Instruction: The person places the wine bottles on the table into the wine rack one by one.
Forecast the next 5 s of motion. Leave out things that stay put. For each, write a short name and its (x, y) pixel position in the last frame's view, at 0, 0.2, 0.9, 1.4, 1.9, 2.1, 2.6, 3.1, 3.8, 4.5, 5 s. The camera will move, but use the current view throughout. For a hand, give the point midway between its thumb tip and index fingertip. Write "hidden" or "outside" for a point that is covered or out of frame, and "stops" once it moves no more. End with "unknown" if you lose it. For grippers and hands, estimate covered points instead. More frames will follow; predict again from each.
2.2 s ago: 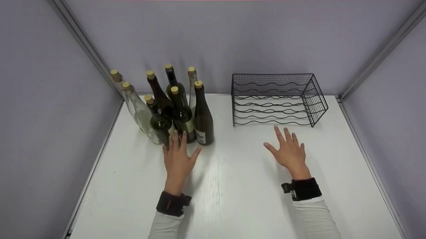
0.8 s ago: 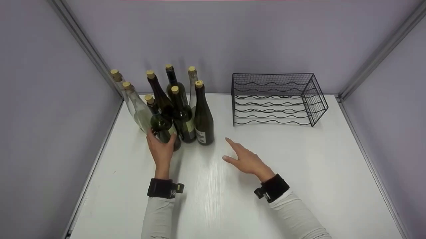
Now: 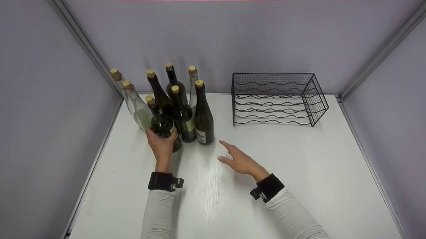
green wine bottle with pale yellow label: (163, 127) (164, 128) (170, 132) (184, 137) (194, 144) (196, 148) (198, 154) (204, 156) (214, 156) (238, 153) (255, 150)
left hand: (163, 126) (164, 127) (170, 132) (182, 136) (194, 144) (197, 146) (206, 153) (213, 154) (223, 155) (226, 153) (229, 154)
right hand: (218, 149) (218, 149) (222, 146) (229, 139) (239, 129) (237, 133) (232, 156) (231, 159) (240, 159) (263, 156) (280, 156)

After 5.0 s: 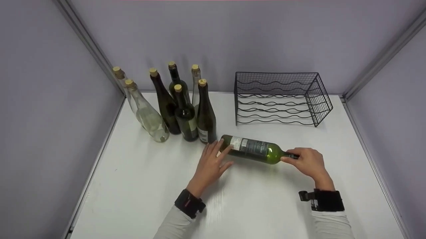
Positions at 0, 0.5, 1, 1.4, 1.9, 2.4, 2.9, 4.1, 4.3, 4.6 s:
green wine bottle with pale yellow label: (257, 150) (274, 145) (291, 140) (302, 139) (310, 137) (318, 134) (317, 130) (306, 113) stops
right hand: (283, 156) (300, 154) (316, 153) (325, 155) (333, 156) (336, 156) (329, 151) (311, 132) stops

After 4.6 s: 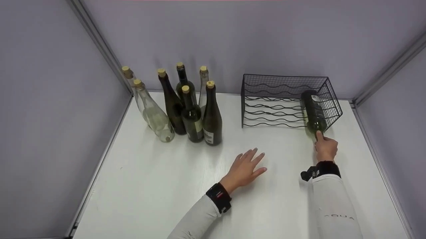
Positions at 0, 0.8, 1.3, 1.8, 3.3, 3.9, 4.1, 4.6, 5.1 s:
right hand: (318, 135) (319, 139) (324, 146) (322, 144) (322, 143) (322, 143) (322, 143) (325, 141) (319, 138)

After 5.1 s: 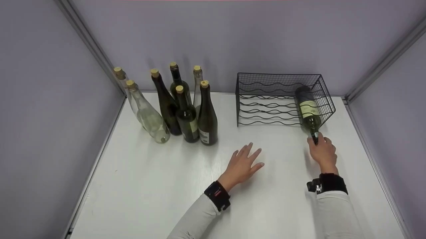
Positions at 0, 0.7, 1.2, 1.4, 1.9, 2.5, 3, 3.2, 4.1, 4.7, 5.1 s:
brown tapered wine bottle with white label: (208, 119) (208, 119) (208, 119) (208, 119) (208, 119) (208, 119) (208, 119) (211, 120) (224, 129) (238, 142) (243, 147)
left hand: (261, 156) (243, 153) (228, 147) (221, 145) (208, 132) (206, 110) (208, 109) (212, 111) (233, 124) (247, 142) (253, 150)
right hand: (314, 134) (285, 139) (271, 141) (266, 142) unknown

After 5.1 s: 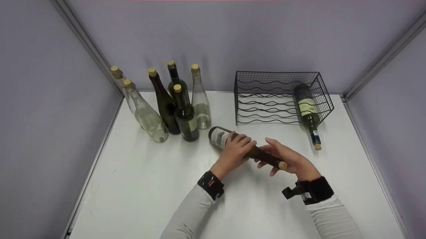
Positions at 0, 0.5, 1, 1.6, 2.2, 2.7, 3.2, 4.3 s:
brown tapered wine bottle with white label: (242, 146) (244, 153) (242, 151) (254, 147) (273, 143) (283, 139) (293, 135) (289, 122)
left hand: (252, 149) (257, 160) (255, 160) (245, 152) (246, 153) unknown
right hand: (258, 147) (259, 169) (258, 168) (273, 167) (291, 165) (297, 165) (300, 159) (292, 141)

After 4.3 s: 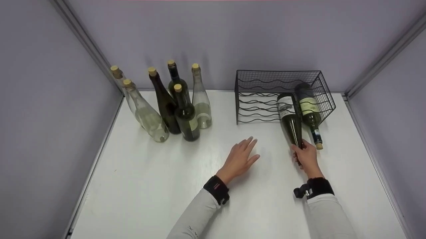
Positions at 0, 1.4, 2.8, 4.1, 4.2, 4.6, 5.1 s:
brown tapered wine bottle with white label: (290, 121) (288, 110) stops
right hand: (293, 141) (291, 132) (290, 133) (280, 134) (277, 136) (267, 140) (254, 141)

